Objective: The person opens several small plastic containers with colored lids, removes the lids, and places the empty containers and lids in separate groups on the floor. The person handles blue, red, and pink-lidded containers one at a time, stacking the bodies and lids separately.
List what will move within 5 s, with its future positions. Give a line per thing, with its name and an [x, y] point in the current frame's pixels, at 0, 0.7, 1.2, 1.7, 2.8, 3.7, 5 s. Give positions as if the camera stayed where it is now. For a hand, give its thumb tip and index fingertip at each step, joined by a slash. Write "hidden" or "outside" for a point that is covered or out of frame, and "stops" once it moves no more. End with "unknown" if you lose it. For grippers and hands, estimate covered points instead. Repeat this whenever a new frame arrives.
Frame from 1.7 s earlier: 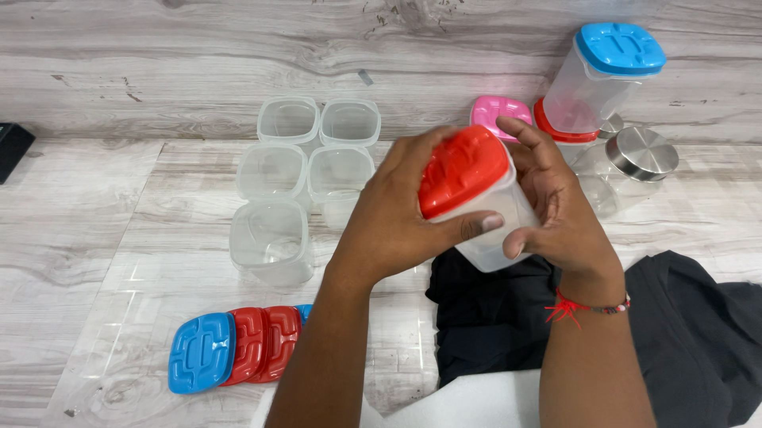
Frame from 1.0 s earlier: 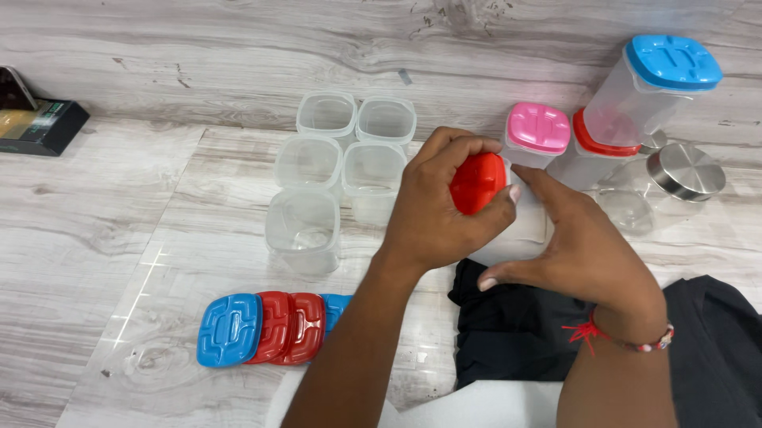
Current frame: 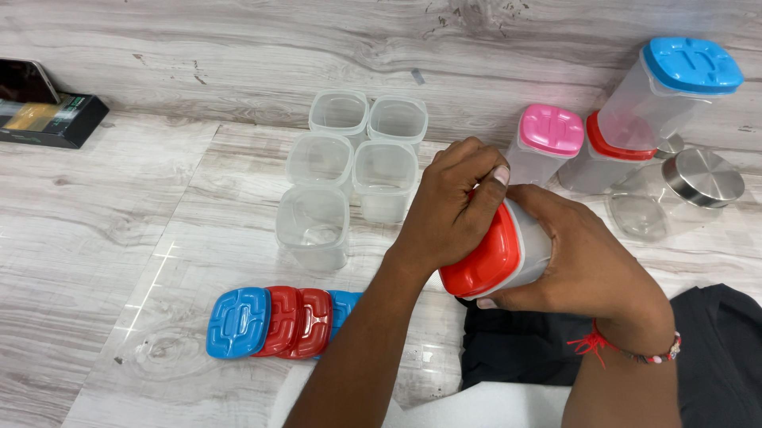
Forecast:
red plastic lid: [480, 250] [469, 248] [468, 249] [464, 253] [468, 262] [458, 255] [465, 258]
clear plastic container: [520, 247] [511, 242] [513, 242] [509, 245] [512, 253] [502, 247] [505, 248]
left hand: [503, 172]/[498, 183] [483, 165]/[488, 177] [480, 163]/[483, 182] [477, 167]/[477, 190] [505, 169]/[483, 206] [481, 169]/[474, 205] [482, 165]/[479, 208]
right hand: [489, 304]/[496, 206] [485, 297]/[487, 188] [489, 296]/[492, 192] [484, 302]/[482, 199] [488, 313]/[475, 200] [481, 308]/[472, 201] [482, 308]/[479, 202]

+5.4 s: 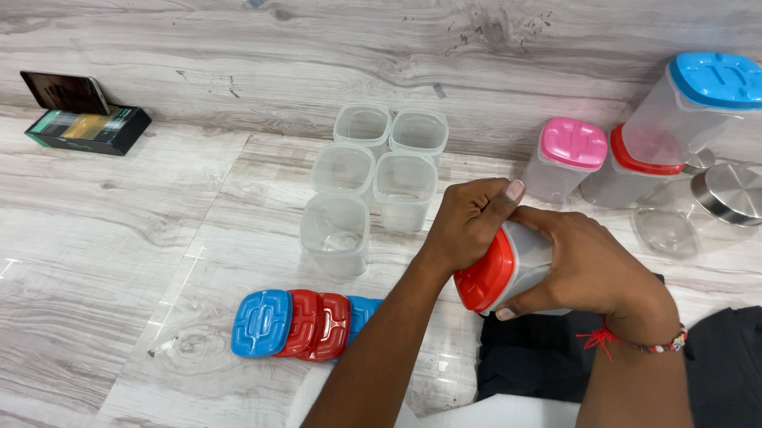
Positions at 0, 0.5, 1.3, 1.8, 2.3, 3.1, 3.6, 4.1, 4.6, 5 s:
red plastic lid: [485, 269] [482, 266] [529, 172] [510, 180] [509, 237] [497, 267] [487, 264] [481, 270] [449, 258] [470, 267]
clear plastic container: [525, 262] [522, 259] [548, 224] [559, 222] [566, 247] [552, 261] [542, 260] [537, 261] [492, 255] [511, 269]
left hand: [517, 184]/[499, 224] [506, 183]/[487, 218] [544, 188]/[532, 156] [542, 188]/[535, 138] [519, 167]/[528, 179] [511, 182]/[496, 215] [500, 193]/[498, 207] [491, 198]/[489, 210] [458, 180]/[457, 196] [480, 191]/[474, 201]
right hand: [502, 314]/[501, 216] [499, 314]/[504, 219] [519, 264]/[578, 156] [551, 256]/[574, 154] [555, 301]/[538, 207] [535, 315]/[524, 217] [525, 310]/[517, 218] [520, 315]/[513, 215] [460, 331]/[474, 192] [462, 305]/[477, 206]

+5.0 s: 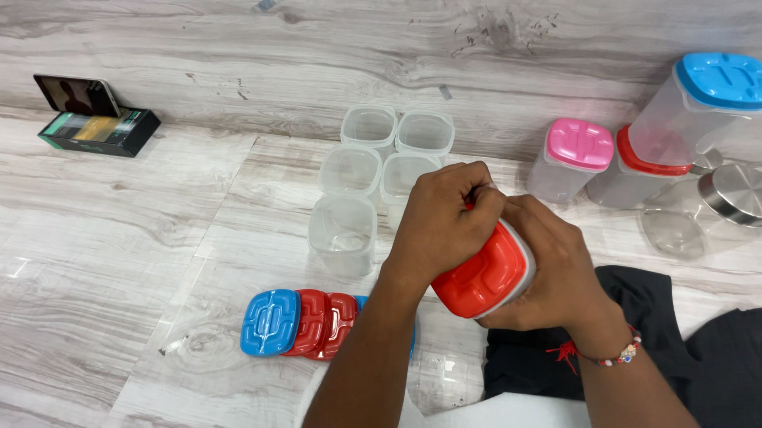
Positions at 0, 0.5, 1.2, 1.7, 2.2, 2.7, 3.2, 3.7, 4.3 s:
red plastic lid: [480, 269] [475, 268] [471, 271] [468, 269] [497, 244] [552, 207] [512, 186] [461, 172] [407, 162]
clear plastic container: [522, 271] [518, 267] [515, 265] [511, 261] [536, 251] [590, 212] [565, 207] [544, 209] [506, 212]
left hand: [490, 192]/[484, 203] [500, 176]/[487, 211] [498, 177]/[478, 224] [493, 172]/[479, 217] [527, 188]/[507, 191] [606, 269]/[559, 150] [574, 210]/[525, 134] [461, 167]/[478, 101] [352, 153]/[415, 90]
right hand: [472, 306]/[488, 208] [463, 304]/[492, 221] [460, 307]/[492, 230] [458, 306]/[492, 230] [474, 287]/[524, 206] [521, 234]/[570, 161] [502, 244]/[568, 160] [518, 266]/[589, 153] [502, 238]/[536, 169]

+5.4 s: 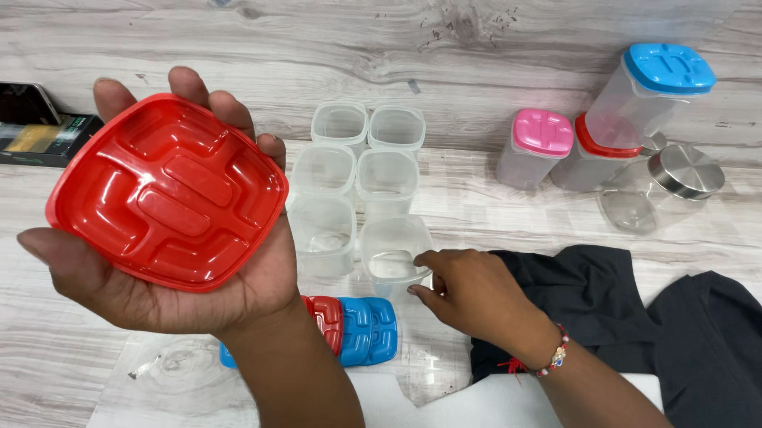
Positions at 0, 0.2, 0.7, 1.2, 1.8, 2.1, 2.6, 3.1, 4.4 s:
red plastic lid: [170, 193] [167, 188] [92, 173] [194, 332] [219, 337] [224, 334] [225, 334] [226, 334] [217, 332]
clear plastic container: [395, 252] [393, 244] [384, 242] stops
left hand: [86, 225]/[174, 109] [97, 229]/[179, 109] [157, 261]/[173, 114] [233, 355]/[203, 288] [255, 372]/[238, 289] [252, 370]/[240, 285] [255, 374]/[236, 286] [258, 374]/[236, 282] [240, 373]/[229, 286]
right hand: [416, 293]/[417, 266] [402, 280]/[408, 255] [407, 297]/[411, 214] [466, 267]/[483, 185] [462, 280]/[476, 193] [460, 283]/[468, 198] [453, 280]/[463, 194] [453, 279]/[464, 194] [465, 277]/[473, 194]

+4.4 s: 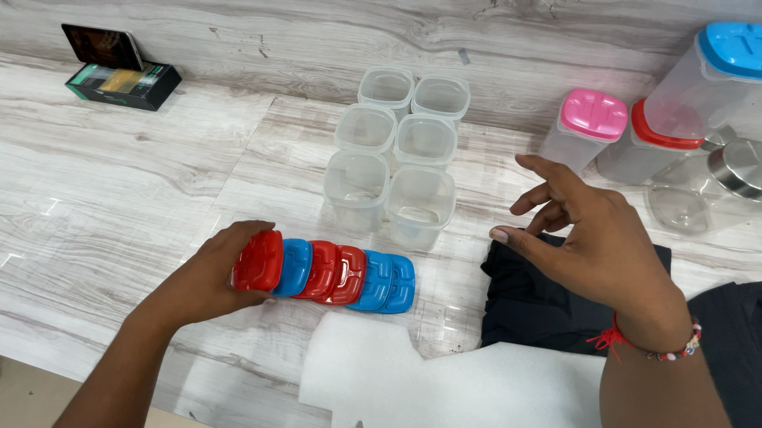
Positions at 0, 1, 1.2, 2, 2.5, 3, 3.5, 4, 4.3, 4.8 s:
red plastic lid: [258, 262] [428, 293] [430, 293] [448, 292] stops
black cloth: [652, 319] [652, 319] [652, 319] [652, 319] [652, 319] outside [761, 289] stops
left hand: [274, 301]/[273, 223] [436, 332]/[444, 271] [437, 332]/[441, 271] [618, 291]/[623, 193] [684, 260]/[668, 198] [607, 387]/[596, 325] [639, 312]/[636, 274] [604, 180]/[590, 168] [559, 122]/[545, 125] [541, 115]/[530, 121]
right hand: [499, 241]/[521, 160] [516, 241]/[544, 160] [514, 244]/[539, 164] [531, 259]/[526, 239] [535, 270]/[535, 235] [667, 308]/[650, 301] [708, 246]/[711, 222] [716, 118]/[711, 127] [598, 125]/[654, 108] [565, 145]/[629, 116]

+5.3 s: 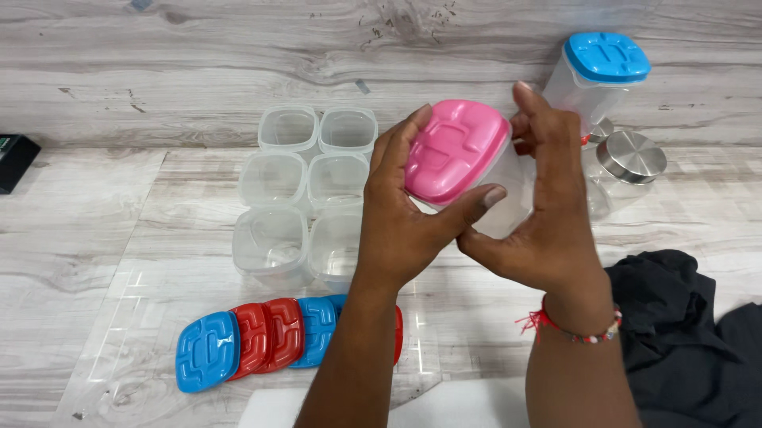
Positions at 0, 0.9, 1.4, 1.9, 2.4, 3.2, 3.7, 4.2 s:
clear container with pink lid: [470, 166] [441, 250] [392, 251] [383, 252] [377, 257] [409, 225] [435, 204] [420, 210]
left hand: [499, 196]/[422, 103] [419, 154]/[411, 183] [378, 151]/[371, 187] [382, 157]/[372, 188] [375, 158]/[370, 194] [434, 202]/[403, 158] [485, 222]/[442, 151] [475, 215]/[426, 160]
right hand: [457, 219]/[525, 95] [437, 306]/[429, 189] [389, 299]/[396, 189] [368, 294]/[380, 214] [361, 298]/[382, 218] [386, 267]/[420, 195] [418, 229]/[442, 174] [398, 266]/[427, 183]

